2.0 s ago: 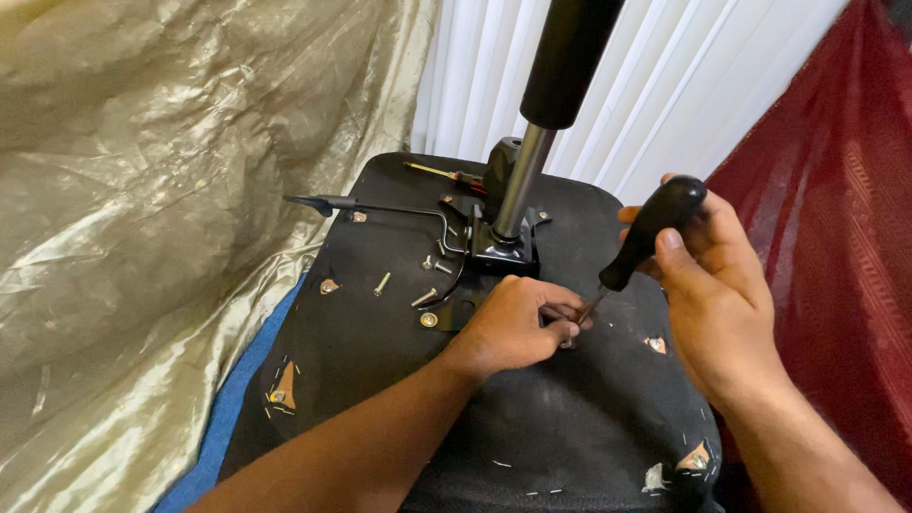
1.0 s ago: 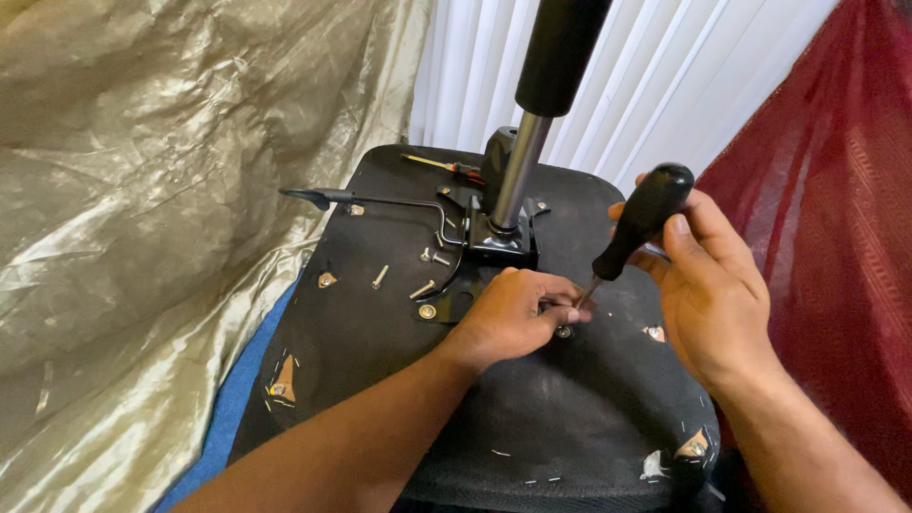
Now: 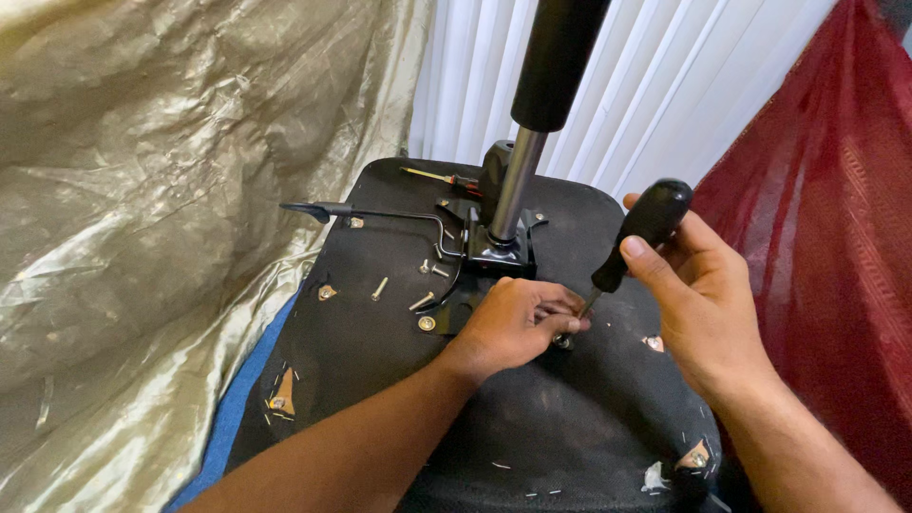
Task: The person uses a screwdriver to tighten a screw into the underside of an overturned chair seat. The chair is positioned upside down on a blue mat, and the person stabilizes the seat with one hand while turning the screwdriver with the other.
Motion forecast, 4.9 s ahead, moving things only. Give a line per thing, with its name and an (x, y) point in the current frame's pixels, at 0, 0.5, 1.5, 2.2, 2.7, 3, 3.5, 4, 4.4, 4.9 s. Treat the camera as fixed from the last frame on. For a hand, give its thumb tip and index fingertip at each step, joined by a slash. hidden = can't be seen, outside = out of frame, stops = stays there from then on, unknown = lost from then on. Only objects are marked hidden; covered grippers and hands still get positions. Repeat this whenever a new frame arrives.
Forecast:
right hand: (630, 246)/(628, 205) (654, 234)/(632, 206) (630, 246)/(632, 204) (646, 232)/(644, 189) (645, 236)/(643, 193) (631, 243)/(645, 193) (632, 243)/(649, 184) (643, 240)/(654, 181) (634, 241)/(637, 195) (633, 242)/(630, 196)

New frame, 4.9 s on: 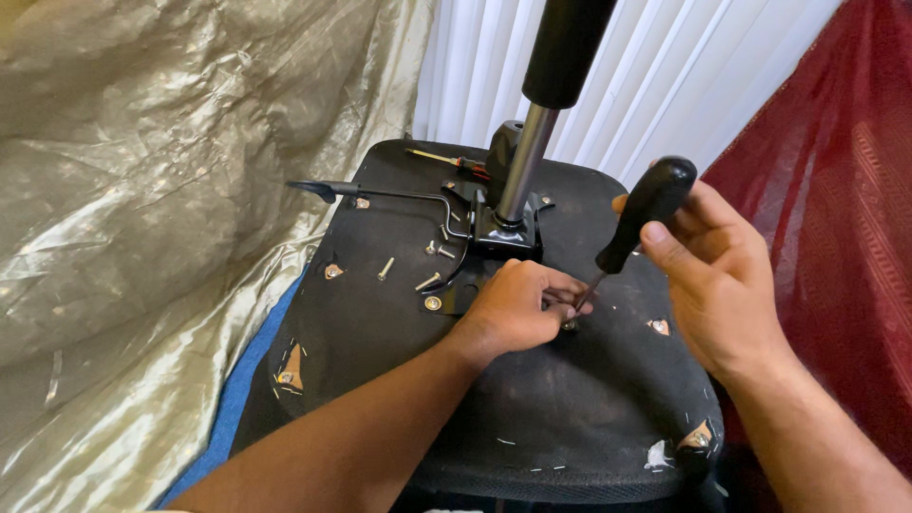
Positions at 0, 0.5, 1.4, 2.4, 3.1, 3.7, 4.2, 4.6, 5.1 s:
black-handled screwdriver: (634, 228) (640, 230) (645, 233) (649, 238) (624, 238) (637, 233) (651, 237) stops
left hand: (568, 310)/(591, 297) (579, 312)/(583, 300) (574, 313)/(587, 300) (578, 320)/(583, 302) (576, 323)/(579, 310) (578, 325)/(582, 309) (582, 328)/(581, 309) (569, 325)/(587, 311) (572, 332)/(588, 310)
right hand: (647, 227)/(645, 180) (641, 232)/(641, 188) (641, 231)/(644, 185) (635, 233)/(642, 187) (638, 248)/(653, 171) (675, 215)/(691, 143) (694, 207)/(707, 154) (678, 209)/(697, 174) (714, 205)/(697, 164)

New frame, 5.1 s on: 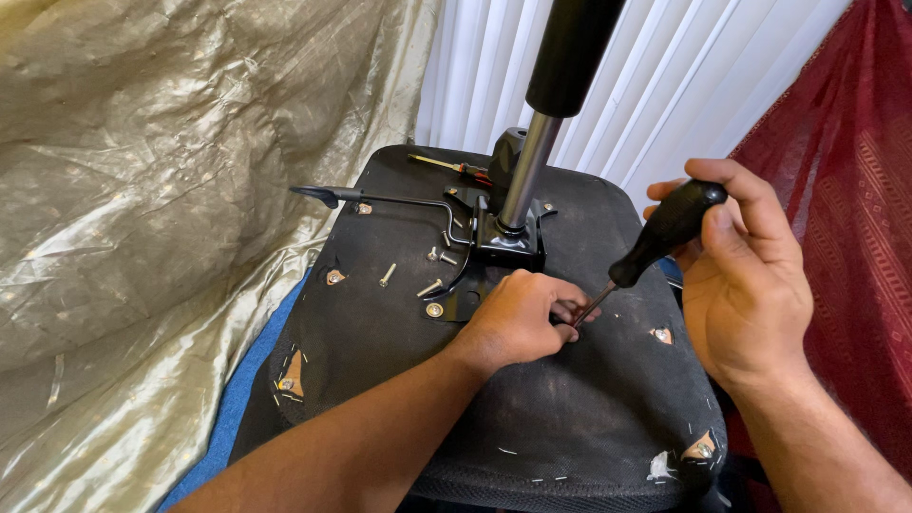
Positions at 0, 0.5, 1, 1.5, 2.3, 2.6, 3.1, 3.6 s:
left hand: (574, 337)/(590, 316) (573, 338)/(590, 317) (573, 332)/(588, 318) (582, 335)/(591, 316) (576, 312)/(592, 304) (569, 312)/(588, 304) (578, 321)/(596, 311) (568, 313)/(593, 307)
right hand: (717, 212)/(700, 172) (720, 211)/(701, 173) (721, 212)/(708, 168) (655, 232)/(687, 170) (683, 220)/(658, 199) (669, 226)/(656, 185) (683, 222)/(663, 185) (669, 230)/(663, 188)

